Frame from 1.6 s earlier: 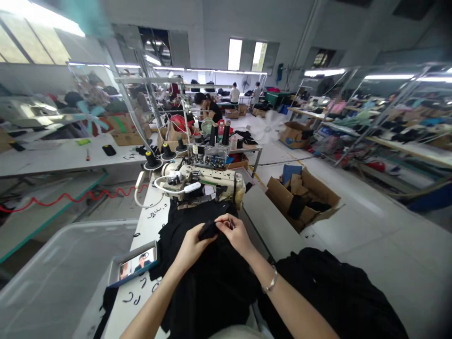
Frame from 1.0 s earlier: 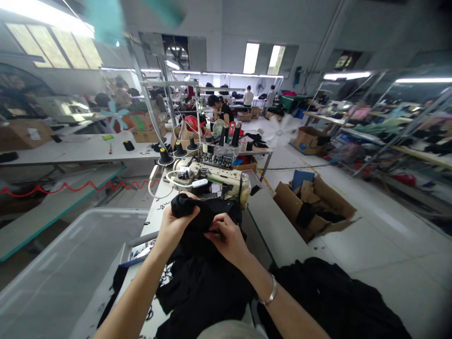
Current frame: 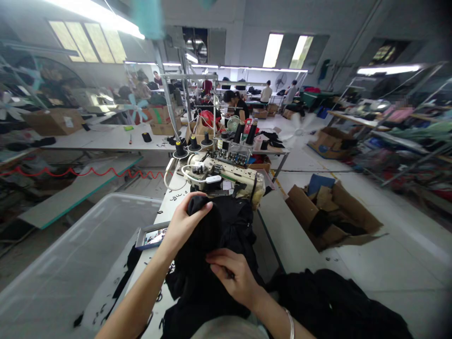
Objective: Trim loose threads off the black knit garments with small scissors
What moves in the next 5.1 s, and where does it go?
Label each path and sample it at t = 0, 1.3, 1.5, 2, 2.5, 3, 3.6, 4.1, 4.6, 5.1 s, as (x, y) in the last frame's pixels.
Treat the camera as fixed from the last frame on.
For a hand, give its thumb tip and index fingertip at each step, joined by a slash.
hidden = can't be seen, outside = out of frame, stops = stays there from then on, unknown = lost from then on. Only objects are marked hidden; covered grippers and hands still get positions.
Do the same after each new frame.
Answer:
small thread scissors: (227, 271) (232, 241) (239, 244) (234, 244) (237, 249) (237, 251) (237, 255) (409, 317) (240, 237) (243, 241)
black knit garment: (199, 259) (214, 267) (213, 260) (214, 267) (217, 278) (218, 283) (216, 288) (327, 303) (327, 301) hidden
left hand: (210, 204)/(206, 199) (219, 248)/(222, 239) (214, 241)/(217, 240) (216, 240)/(218, 241) (217, 248)/(218, 248) (216, 250)/(216, 250) (220, 256)/(223, 256) (225, 234)/(228, 235) (210, 239)/(214, 242) (217, 224)/(216, 220)
right hand: (215, 265)/(207, 264) (223, 239)/(219, 248) (227, 233)/(218, 228) (222, 241)/(216, 225) (224, 244)/(216, 233) (230, 249)/(227, 252) (225, 254)/(222, 258) (382, 298)/(381, 295) (235, 241)/(235, 238) (234, 236)/(233, 239)

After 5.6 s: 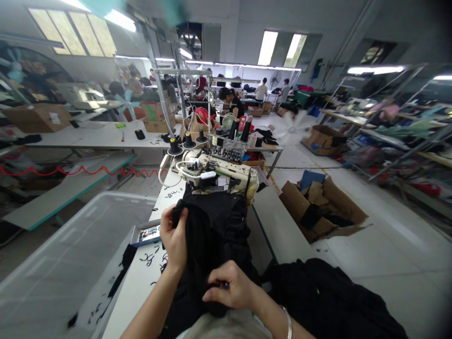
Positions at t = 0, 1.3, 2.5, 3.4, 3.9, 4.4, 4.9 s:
small thread scissors: (221, 284) (238, 249) (236, 234) (233, 249) hidden hidden hidden
black knit garment: (198, 262) (206, 252) (214, 277) (212, 276) (262, 291) (302, 302) (333, 311)
black knit garment: hidden hidden hidden hidden (208, 271) (208, 271) (215, 261)
smartphone in a small box: (147, 234) (147, 234) (147, 234) (147, 234) (152, 231) (150, 237) (151, 254)
left hand: (184, 210)/(180, 208) (192, 242)/(183, 215) (215, 253)/(216, 257) (216, 245)/(218, 249) (170, 228)/(167, 231) (163, 240)/(163, 244) (171, 252)/(169, 247)
right hand: (204, 298)/(208, 296) (224, 250)/(215, 249) (223, 228)/(220, 237) (219, 248)/(217, 247) unknown

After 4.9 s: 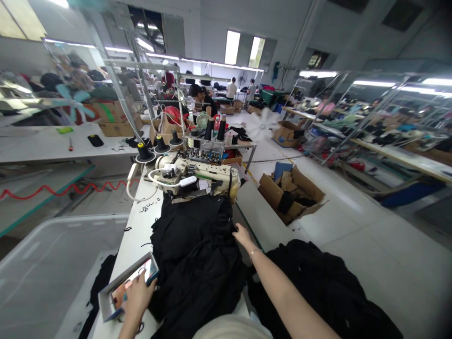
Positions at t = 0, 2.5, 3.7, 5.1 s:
small thread scissors: hidden (215, 258) (239, 263) (230, 231)
black knit garment: (206, 271) (194, 278) (217, 288) (216, 281)
right hand: (232, 226)/(233, 225) (210, 257)/(206, 255) (228, 267)/(217, 258) (216, 228)/(221, 235)

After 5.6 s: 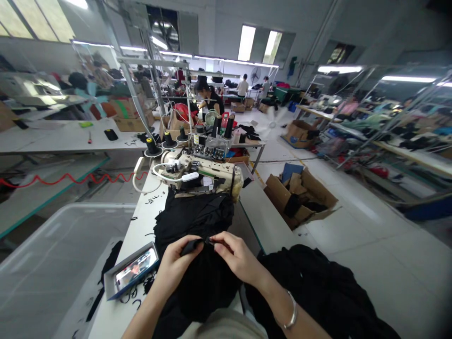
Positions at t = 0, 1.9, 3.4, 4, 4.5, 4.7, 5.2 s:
small thread scissors: (222, 245) (318, 236) (217, 242) (231, 245) (229, 252) (230, 251) (223, 250)
black knit garment: (205, 281) (308, 283) hidden hidden hidden hidden hidden
black knit garment: hidden (211, 263) (192, 258) (203, 275) (202, 287) (202, 287) (198, 283)
left hand: (202, 245)/(204, 243) (202, 237)/(205, 239) (171, 229)/(190, 218) (199, 259)/(194, 231) (203, 250)/(196, 252) (205, 251)/(209, 241) (197, 250)/(198, 251)
right hand: (217, 242)/(210, 241) (303, 230)/(307, 233) (206, 241)/(209, 241) (215, 244)/(216, 244) (214, 246)/(206, 236) (214, 245)/(206, 237) (216, 247)/(210, 250)

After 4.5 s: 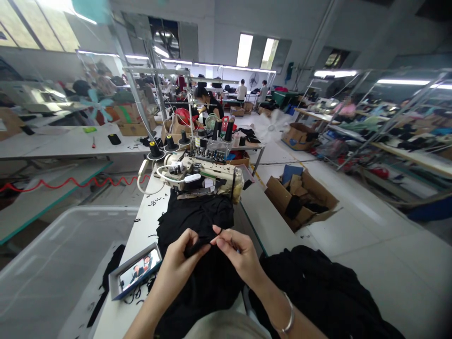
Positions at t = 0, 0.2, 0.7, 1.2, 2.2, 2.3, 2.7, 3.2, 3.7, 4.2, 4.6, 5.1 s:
small thread scissors: (232, 245) (232, 244) (226, 244) (223, 249) (222, 252) (222, 252) (225, 254) (225, 254) (335, 266) (334, 245) (230, 208) (191, 245)
black knit garment: (206, 281) (207, 281) (202, 278) (203, 285) (201, 289) (201, 290) (200, 292) (201, 291) (285, 279) (323, 314) hidden hidden
black knit garment: hidden hidden hidden hidden hidden hidden hidden hidden hidden (221, 259) (211, 254) (198, 255)
left hand: (207, 244)/(201, 246) (209, 245)/(212, 236) (201, 244)/(202, 246) (207, 251)/(205, 261) (207, 254)/(201, 267) (207, 254)/(201, 268) (209, 255)/(200, 273) (210, 256)/(208, 272) (228, 237)/(231, 240) (213, 251)/(217, 250) (175, 261)/(180, 257) (194, 235)/(182, 216)
right hand: (218, 240)/(210, 231) (217, 239)/(210, 231) (219, 241)/(214, 244) (209, 249)/(205, 252) (209, 255)/(207, 257) (209, 255)/(207, 258) (211, 257)/(207, 259) (215, 251)/(210, 258) (320, 260)/(322, 264) (325, 238)/(323, 237) (225, 210)/(227, 208) (183, 244)/(180, 237)

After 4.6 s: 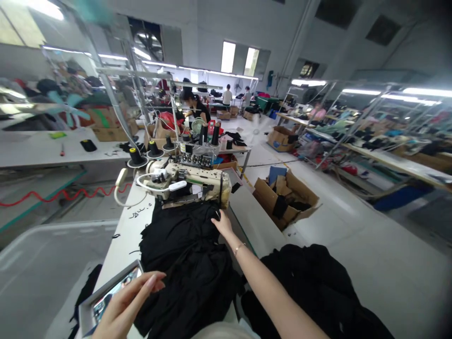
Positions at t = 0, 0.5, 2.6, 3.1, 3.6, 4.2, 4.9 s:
small thread scissors: (218, 215) (175, 263) hidden (227, 267) (225, 291) (223, 263) (226, 251)
black knit garment: (198, 268) (182, 275) (216, 288) (196, 282) (194, 299) (193, 313) (201, 302)
left hand: (157, 284)/(164, 277) (179, 250)/(166, 229) (199, 271)/(194, 240) (205, 272)/(198, 241) (207, 268)/(205, 272) (207, 270)/(208, 275) (207, 277)/(207, 248)
right hand: (214, 217)/(215, 215) (166, 262)/(163, 255) unknown

